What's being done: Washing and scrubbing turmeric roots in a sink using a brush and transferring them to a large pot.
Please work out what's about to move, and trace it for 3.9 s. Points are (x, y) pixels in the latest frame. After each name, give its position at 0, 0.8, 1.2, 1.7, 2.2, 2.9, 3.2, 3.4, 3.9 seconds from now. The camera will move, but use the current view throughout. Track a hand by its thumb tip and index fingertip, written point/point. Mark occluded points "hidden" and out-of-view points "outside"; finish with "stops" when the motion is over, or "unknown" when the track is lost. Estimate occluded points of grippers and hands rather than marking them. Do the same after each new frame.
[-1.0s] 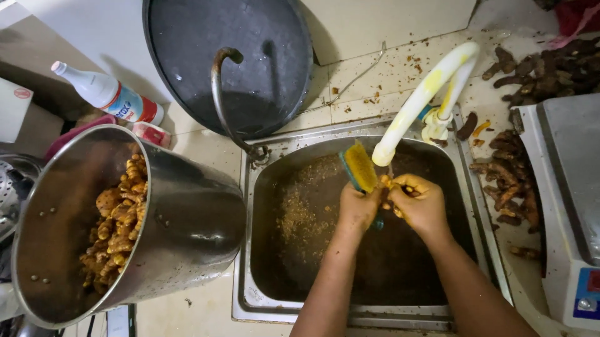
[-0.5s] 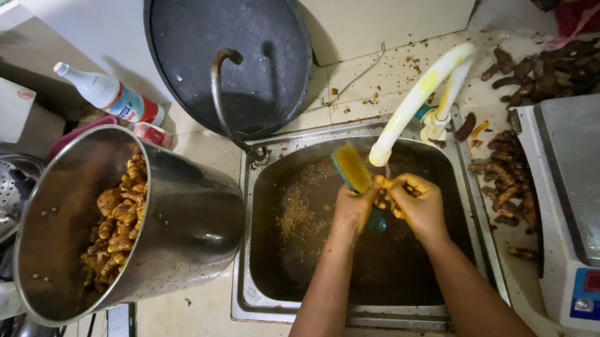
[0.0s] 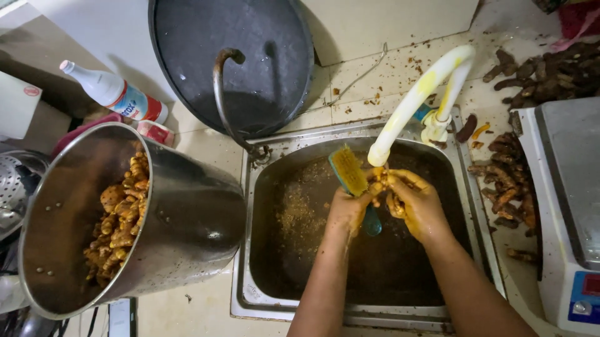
teal scrub brush with yellow-stained bristles: (353, 181) (355, 174) (356, 184) (371, 175) (385, 184) (364, 195) (379, 183) (368, 214) (358, 169)
knobbly orange turmeric root: (388, 193) (391, 193) (385, 197) (401, 193) (405, 188) (398, 192) (395, 196) (399, 192) (393, 198)
left hand: (383, 182)/(376, 176) (378, 184)/(371, 178) (373, 186)/(371, 187) (400, 182)/(368, 157) (390, 191)/(377, 174) (368, 211)/(353, 176) (380, 200)/(371, 166) (372, 227)/(368, 195) (369, 182)/(350, 153)
right hand: (392, 178)/(387, 175) (390, 182)/(387, 174) (387, 187)/(381, 180) (401, 176)/(399, 169) (400, 174)/(400, 168) (396, 171)/(391, 172) (389, 181)/(386, 178) (402, 171)/(396, 170) (392, 177)/(386, 179)

